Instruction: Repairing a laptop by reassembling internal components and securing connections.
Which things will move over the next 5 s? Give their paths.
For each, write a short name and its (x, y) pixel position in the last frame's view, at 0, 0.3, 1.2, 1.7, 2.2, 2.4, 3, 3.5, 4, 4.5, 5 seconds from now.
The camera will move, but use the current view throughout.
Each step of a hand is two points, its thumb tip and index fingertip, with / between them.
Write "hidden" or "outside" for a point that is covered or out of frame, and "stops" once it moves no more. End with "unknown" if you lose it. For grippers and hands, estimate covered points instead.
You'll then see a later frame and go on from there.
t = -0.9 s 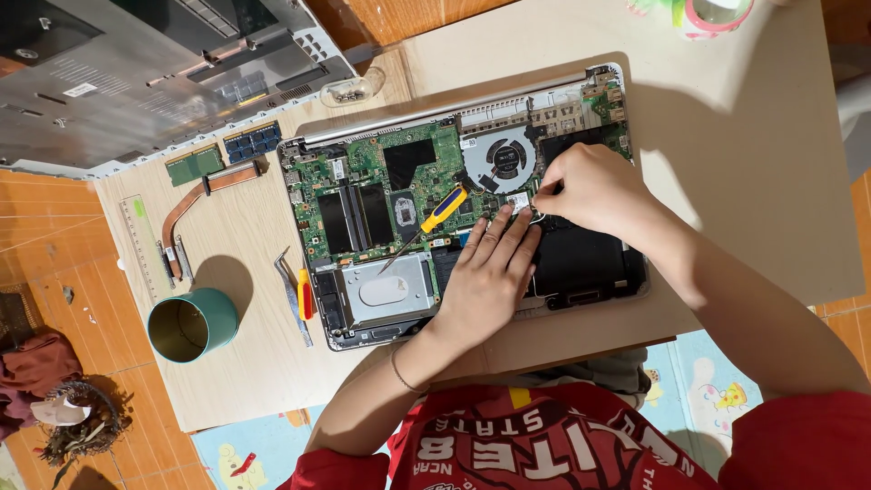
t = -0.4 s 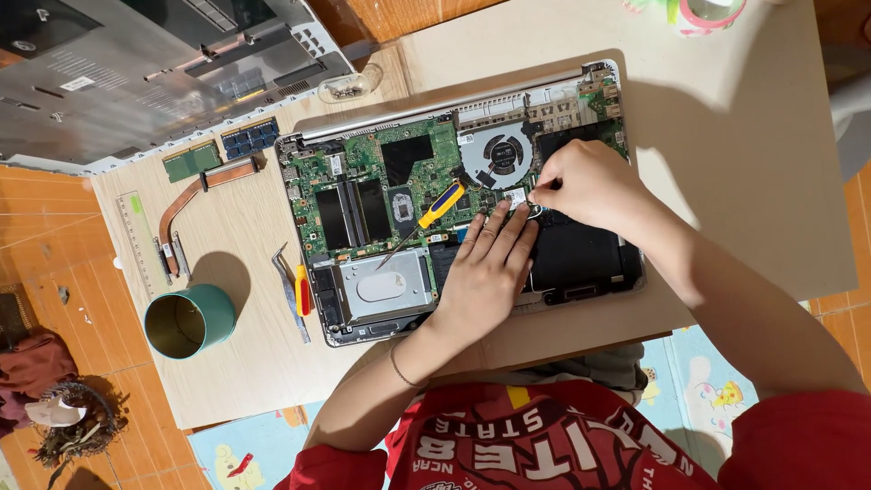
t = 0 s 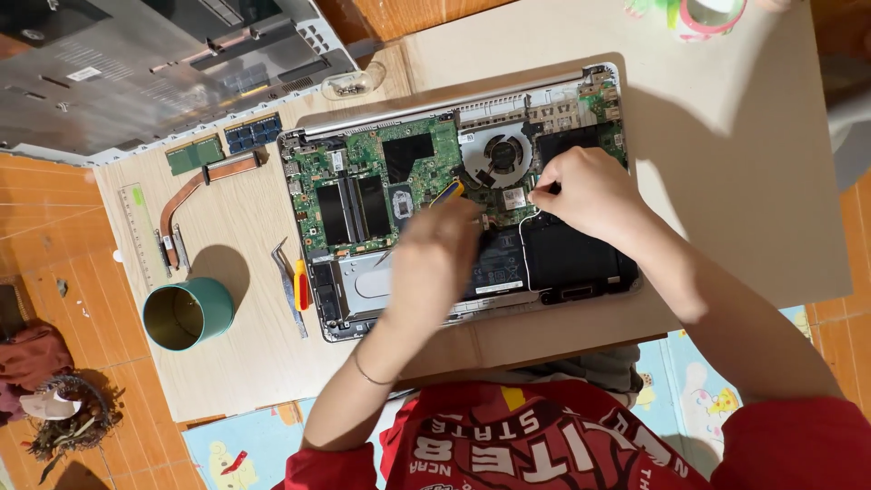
yellow and blue screwdriver: (440, 204) (436, 193) (443, 228) (450, 232) (449, 232) (449, 232) (449, 229) (402, 208) (434, 194) (492, 182) (493, 182)
left hand: (481, 238)/(485, 215) (435, 205)/(433, 180) (462, 225)/(445, 219) (468, 234)/(452, 226) (467, 232)/(451, 225) (468, 231)/(449, 225) (466, 229)/(448, 227) (392, 220)/(389, 213) (454, 204)/(464, 184) (517, 197)/(506, 178) (515, 197)/(507, 179)

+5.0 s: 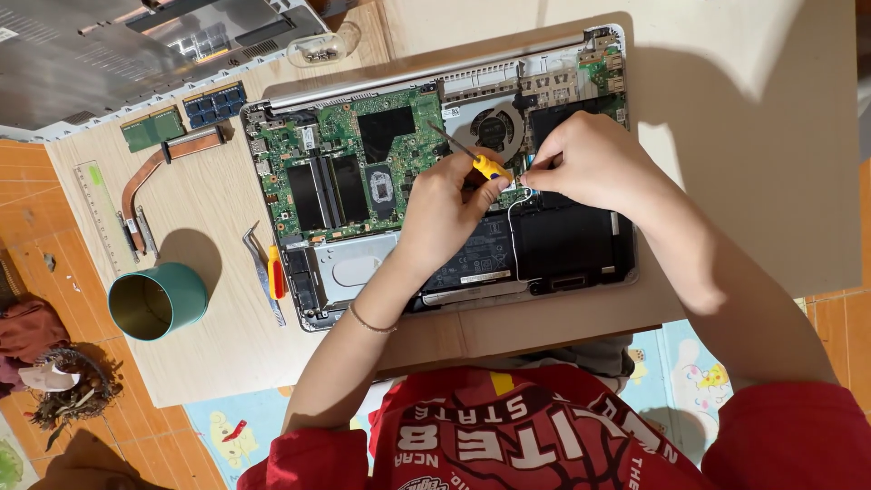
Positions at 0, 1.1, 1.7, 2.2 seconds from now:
yellow and blue screwdriver: (482, 165) (514, 179) (535, 177) (459, 191)
left hand: (504, 184)/(496, 164) (519, 191)/(513, 172) (512, 188)/(516, 173) (481, 204)/(465, 191)

